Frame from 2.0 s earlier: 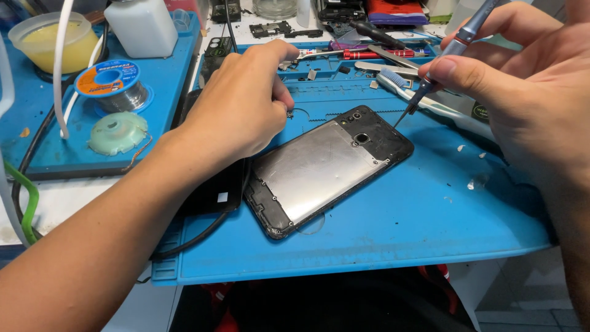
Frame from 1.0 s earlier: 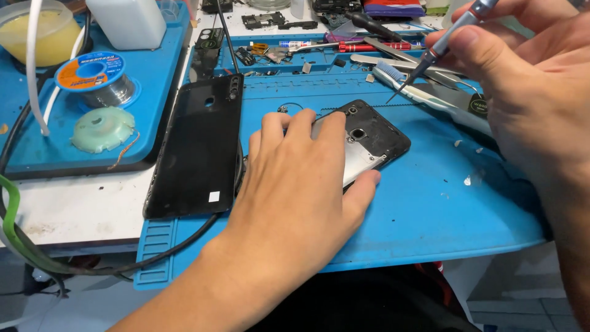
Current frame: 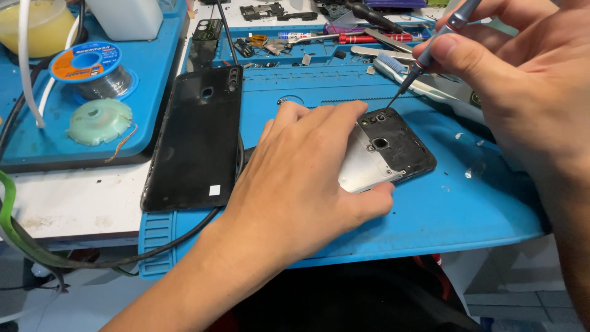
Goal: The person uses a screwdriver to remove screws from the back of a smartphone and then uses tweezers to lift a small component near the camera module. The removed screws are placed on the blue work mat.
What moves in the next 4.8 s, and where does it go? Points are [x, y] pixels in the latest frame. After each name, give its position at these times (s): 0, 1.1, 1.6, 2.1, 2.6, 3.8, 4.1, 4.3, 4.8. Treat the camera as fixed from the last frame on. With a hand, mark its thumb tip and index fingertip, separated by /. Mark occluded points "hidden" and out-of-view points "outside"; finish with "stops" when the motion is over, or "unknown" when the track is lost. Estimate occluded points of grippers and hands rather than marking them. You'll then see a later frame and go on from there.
left hand: [385, 194]/[365, 122] [388, 192]/[367, 131] [388, 192]/[366, 134] [389, 191]/[367, 135] [389, 191]/[369, 134] [389, 191]/[363, 146] stops
right hand: [437, 38]/[453, 23] [430, 49]/outside [432, 53]/outside [436, 51]/outside [435, 48]/outside [426, 56]/outside [432, 53]/outside [438, 52]/outside [437, 57]/outside

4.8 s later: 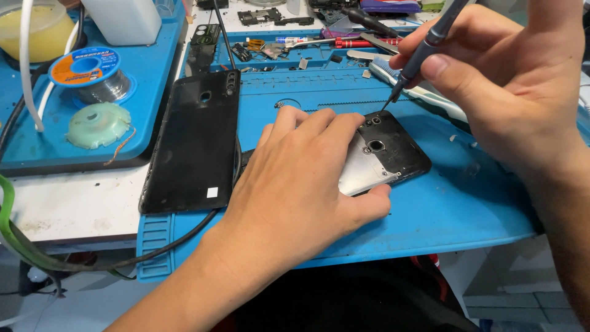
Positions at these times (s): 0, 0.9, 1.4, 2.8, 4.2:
right hand: [428, 61]/outside [435, 53]/outside [457, 51]/outside [453, 55]/outside [438, 50]/outside

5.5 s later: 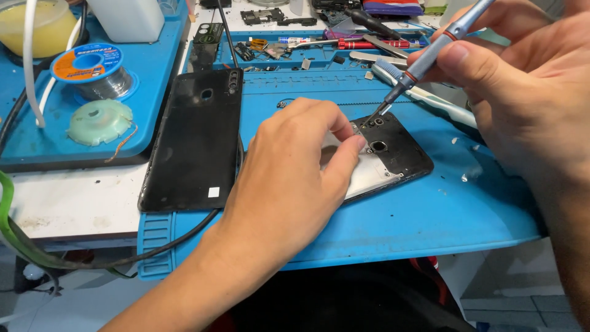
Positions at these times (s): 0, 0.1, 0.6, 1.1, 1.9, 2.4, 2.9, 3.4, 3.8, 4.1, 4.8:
smartphone with exposed metal plate: [361, 170] [361, 170] [361, 170] [361, 170] [361, 170] [361, 170] [353, 166] [337, 137] [334, 98] [347, 103] [355, 158]
blue-grey precision screwdriver: [435, 51] [435, 50] [436, 46] [439, 44] [438, 47] [436, 49] [451, 47] [473, 39] [449, 49] [460, 48] [442, 44]
black phone back cover: [195, 140] [195, 140] [195, 140] [195, 140] [195, 140] [195, 140] [195, 140] [180, 142] [184, 152] stops
left hand: [358, 139]/[346, 155] [355, 140]/[346, 154] [344, 142]/[332, 160] [278, 107]/[280, 113] [260, 112]/[288, 103] [255, 108]/[283, 95] [382, 204]/[324, 162] [383, 171]/[301, 96] [398, 92]/[334, 56] [373, 97]/[311, 62] [381, 143]/[341, 98]
right hand: [446, 46]/outside [447, 45]/outside [450, 34]/[466, 8] [450, 33]/[474, 19] [445, 34]/[469, 28] [443, 36]/[466, 36] [459, 28]/[482, 31] [509, 8]/[502, 4] [446, 45]/outside [470, 25]/outside [483, 15]/outside

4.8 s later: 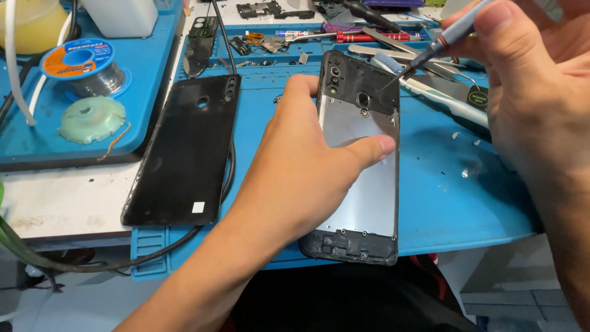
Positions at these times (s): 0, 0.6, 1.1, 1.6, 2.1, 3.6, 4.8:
smartphone with exposed metal plate: [358, 157] [360, 167] [362, 169] [361, 169] [362, 170] [372, 164] [373, 180]
blue-grey precision screwdriver: [447, 39] [446, 51] [450, 40] [446, 48] [445, 51] [435, 45] [436, 49]
left hand: [385, 141]/[343, 95] [389, 152]/[350, 124] [392, 155]/[355, 115] [393, 154]/[358, 121] [395, 156]/[358, 122] [401, 153]/[317, 81] [369, 139]/[350, 131]
right hand: [491, 8]/outside [442, 44]/[458, 42] [448, 38]/outside [438, 42]/[484, 0] [440, 34]/[440, 28] [430, 61]/outside [432, 63]/outside

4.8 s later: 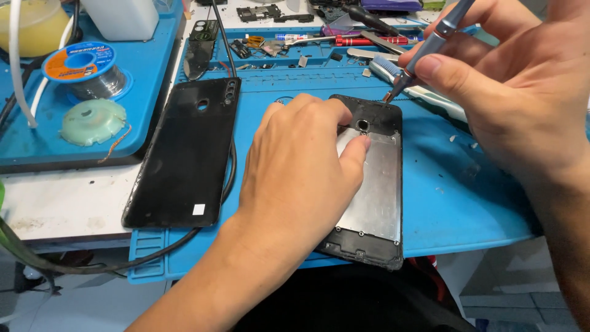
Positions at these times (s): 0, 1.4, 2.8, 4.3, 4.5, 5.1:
blue-grey precision screwdriver: [429, 49] [420, 47] [397, 40] [414, 42] [419, 39] [432, 28]
left hand: [364, 139]/[346, 130] [361, 138]/[349, 129] [354, 141]/[358, 134] [358, 140]/[363, 125] stops
right hand: [425, 62]/outside [427, 61]/outside [383, 74]/outside [428, 50]/outside [421, 53]/outside [426, 33]/[440, 16]

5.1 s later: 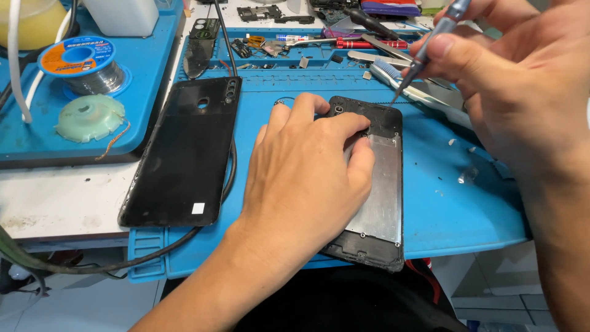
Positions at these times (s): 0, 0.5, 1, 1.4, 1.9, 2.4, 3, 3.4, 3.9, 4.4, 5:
blue-grey precision screwdriver: [439, 35] [454, 95] [437, 135] stops
silver metal tweezers: [385, 59] [385, 59] [385, 59] [385, 59] [399, 55] [472, 16] hidden [447, 140] [460, 157] [439, 189] [444, 180]
left hand: [359, 141]/[365, 132] [386, 153]/[376, 126] [383, 154]/[372, 124] [381, 152]/[372, 125] [383, 152]/[372, 127] [382, 154]/[360, 128] [387, 152]/[355, 124] [386, 152]/[355, 123] [387, 153]/[355, 126] [389, 154]/[354, 128] [385, 150]/[352, 115]
right hand: [430, 40]/[444, 24] [463, 115]/[495, 46] [448, 57]/[451, 56] [425, 75]/[422, 57] [436, 63]/[421, 52] [470, 21]/[465, 17] [425, 134]/[439, 116] [417, 136]/[433, 128] [411, 146]/[431, 135] [408, 172]/[411, 160] [421, 164]/[429, 152]

